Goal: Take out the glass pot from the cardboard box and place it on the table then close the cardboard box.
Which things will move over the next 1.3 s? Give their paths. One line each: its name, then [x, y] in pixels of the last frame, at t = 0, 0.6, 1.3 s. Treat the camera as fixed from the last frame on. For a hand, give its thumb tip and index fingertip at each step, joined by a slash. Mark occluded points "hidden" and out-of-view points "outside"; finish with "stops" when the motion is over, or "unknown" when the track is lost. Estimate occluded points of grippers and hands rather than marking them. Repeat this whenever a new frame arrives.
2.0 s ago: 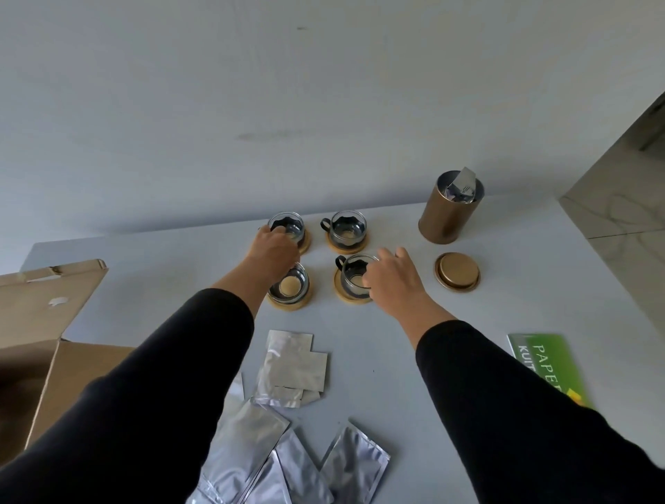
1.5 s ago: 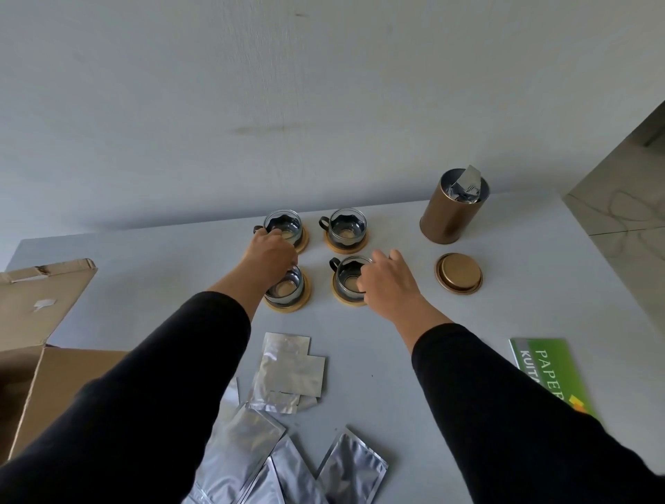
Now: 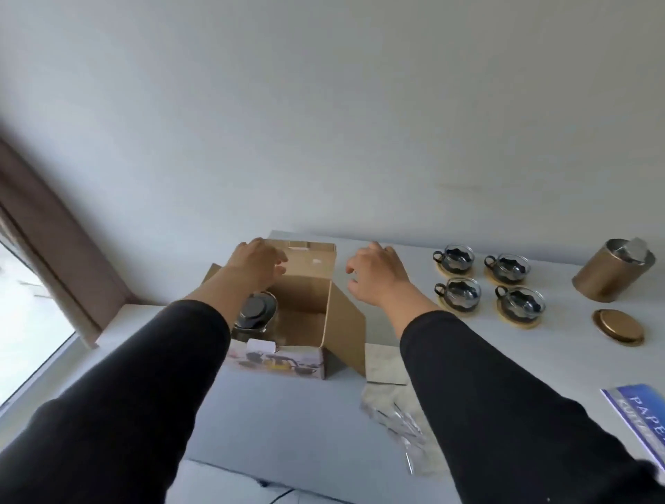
left hand: [285, 262]/[288, 255] [229, 316]/[238, 284] [240, 286]/[256, 282]
right hand: [353, 274]/[349, 270] [246, 326]/[268, 284] [239, 336]/[265, 290]

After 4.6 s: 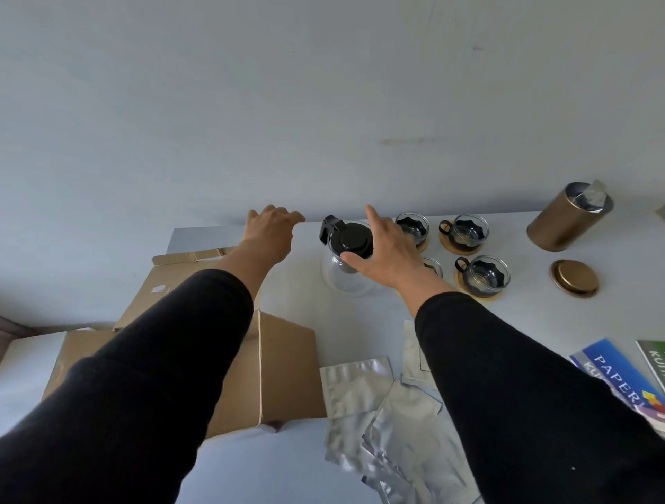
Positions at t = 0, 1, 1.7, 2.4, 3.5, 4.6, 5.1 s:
cardboard box with red lid: [244, 364] [222, 348] [226, 351] [227, 346] [239, 345] [229, 355] [227, 348]
left hand: [287, 227]/[299, 209] [71, 418]/[34, 357] [85, 428]/[114, 376] [100, 432]/[115, 387] [111, 303]/[124, 309] [43, 357]/[86, 349] [76, 435]/[78, 395]
right hand: [342, 253]/[370, 205] [235, 414]/[270, 388] [189, 441]/[223, 422] [233, 425]/[262, 410] [236, 305]/[254, 302] [257, 354]/[262, 350] [231, 431]/[254, 399]

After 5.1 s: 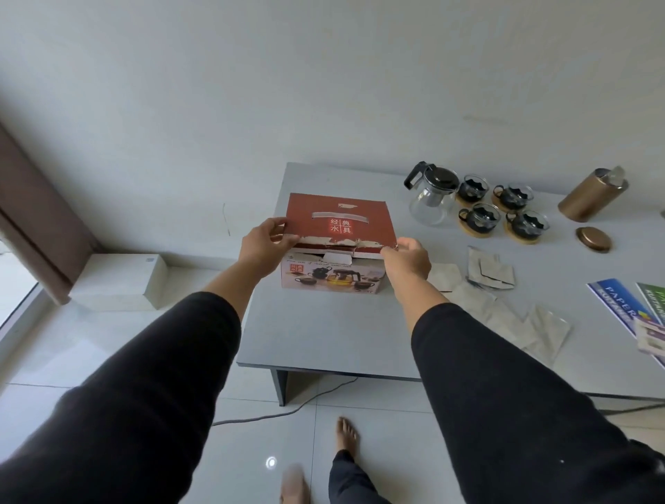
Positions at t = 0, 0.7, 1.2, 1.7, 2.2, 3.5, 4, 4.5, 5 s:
cardboard box with red lid: [337, 243] [337, 242] [337, 241] [337, 240] [337, 239] [336, 238] [334, 239] [340, 214] [347, 162]
left hand: [298, 234]/[287, 219] [299, 247]/[293, 227] [298, 246]/[291, 233] [303, 249]/[298, 229] [305, 254]/[299, 235] [292, 228]/[289, 215] [291, 231]/[279, 218] [297, 211]/[305, 213] [310, 153]/[317, 153]
right hand: [390, 249]/[398, 240] [396, 254]/[395, 239] [386, 247]/[390, 241] [348, 272]/[347, 249] [349, 260]/[346, 255] [351, 259]/[350, 259] [347, 252]/[356, 235] [352, 232]/[378, 205] [358, 173]/[379, 154]

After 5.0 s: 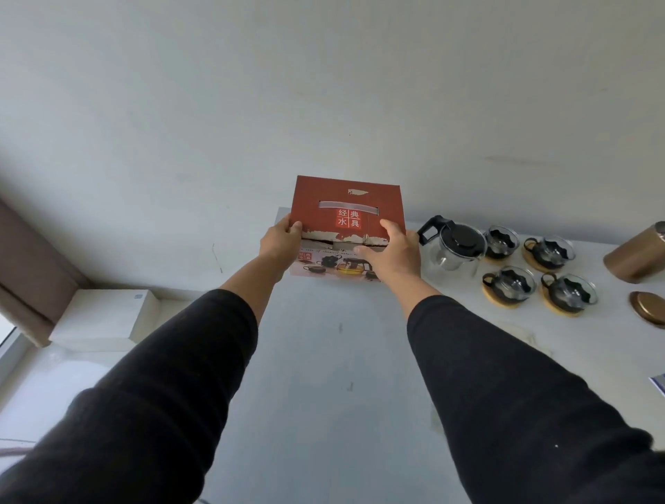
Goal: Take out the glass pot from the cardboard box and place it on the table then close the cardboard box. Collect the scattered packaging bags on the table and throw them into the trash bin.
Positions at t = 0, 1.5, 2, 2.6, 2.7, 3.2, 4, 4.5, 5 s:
bunch of silver packaging bags: [519, 338] [519, 338] [519, 338] [519, 338] [519, 338] [426, 367] [425, 373] [427, 363] [434, 360]
left hand: [296, 221]/[306, 217] [302, 254]/[299, 255] [442, 341]/[407, 323] outside/[486, 387] outside/[484, 389] [499, 479]/[483, 375] [526, 475]/[496, 376] [523, 435]/[482, 368] [528, 430]/[484, 370]
right hand: [357, 244]/[384, 218] [392, 292]/[427, 260] [507, 392]/[544, 353] [578, 475]/[616, 435] [572, 474]/[615, 438] [534, 440]/[559, 400] [501, 366]/[509, 332] [508, 369]/[508, 367] [510, 382]/[524, 344]

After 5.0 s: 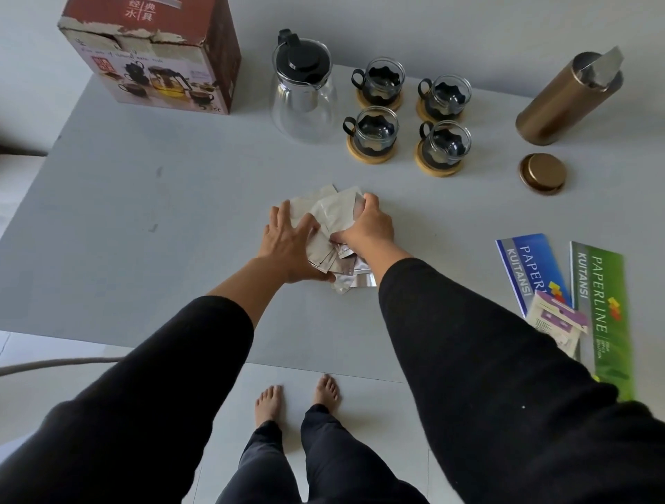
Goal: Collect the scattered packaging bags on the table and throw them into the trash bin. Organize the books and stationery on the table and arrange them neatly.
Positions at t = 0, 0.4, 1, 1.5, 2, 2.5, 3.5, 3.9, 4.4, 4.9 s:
bunch of silver packaging bags: [330, 235] [324, 243] [328, 247] [383, 265] [575, 427] outside [498, 437] stops
left hand: [335, 280]/[313, 224] [316, 227]/[291, 210] [310, 230]/[298, 234] [368, 257]/[358, 238] [638, 467]/[610, 414] outside [552, 452]/[550, 455] [626, 491]/outside outside [576, 331]/[553, 324]
right hand: [330, 235]/[364, 199] [329, 240]/[359, 225] [333, 250]/[355, 242] [395, 293]/[415, 292] outside outside [572, 493]/[563, 490] outside outside [648, 363]/[646, 374]

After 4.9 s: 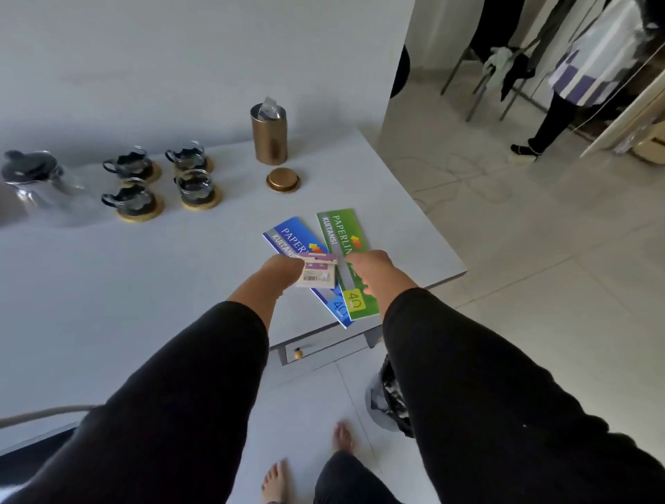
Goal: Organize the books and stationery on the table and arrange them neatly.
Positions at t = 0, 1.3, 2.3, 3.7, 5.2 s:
green and blue receipt books with stationery pack: [326, 265] [314, 275] [298, 193] [333, 188] [322, 179]
left hand: [301, 261]/[296, 265] [306, 261]/[292, 244] [292, 211]/[279, 186] [320, 166]/[322, 172] [317, 167]/[316, 170]
right hand: [344, 257]/[353, 265] [322, 238]/[328, 241] [301, 207]/[306, 194] [335, 164]/[347, 161] [338, 160]/[341, 167]

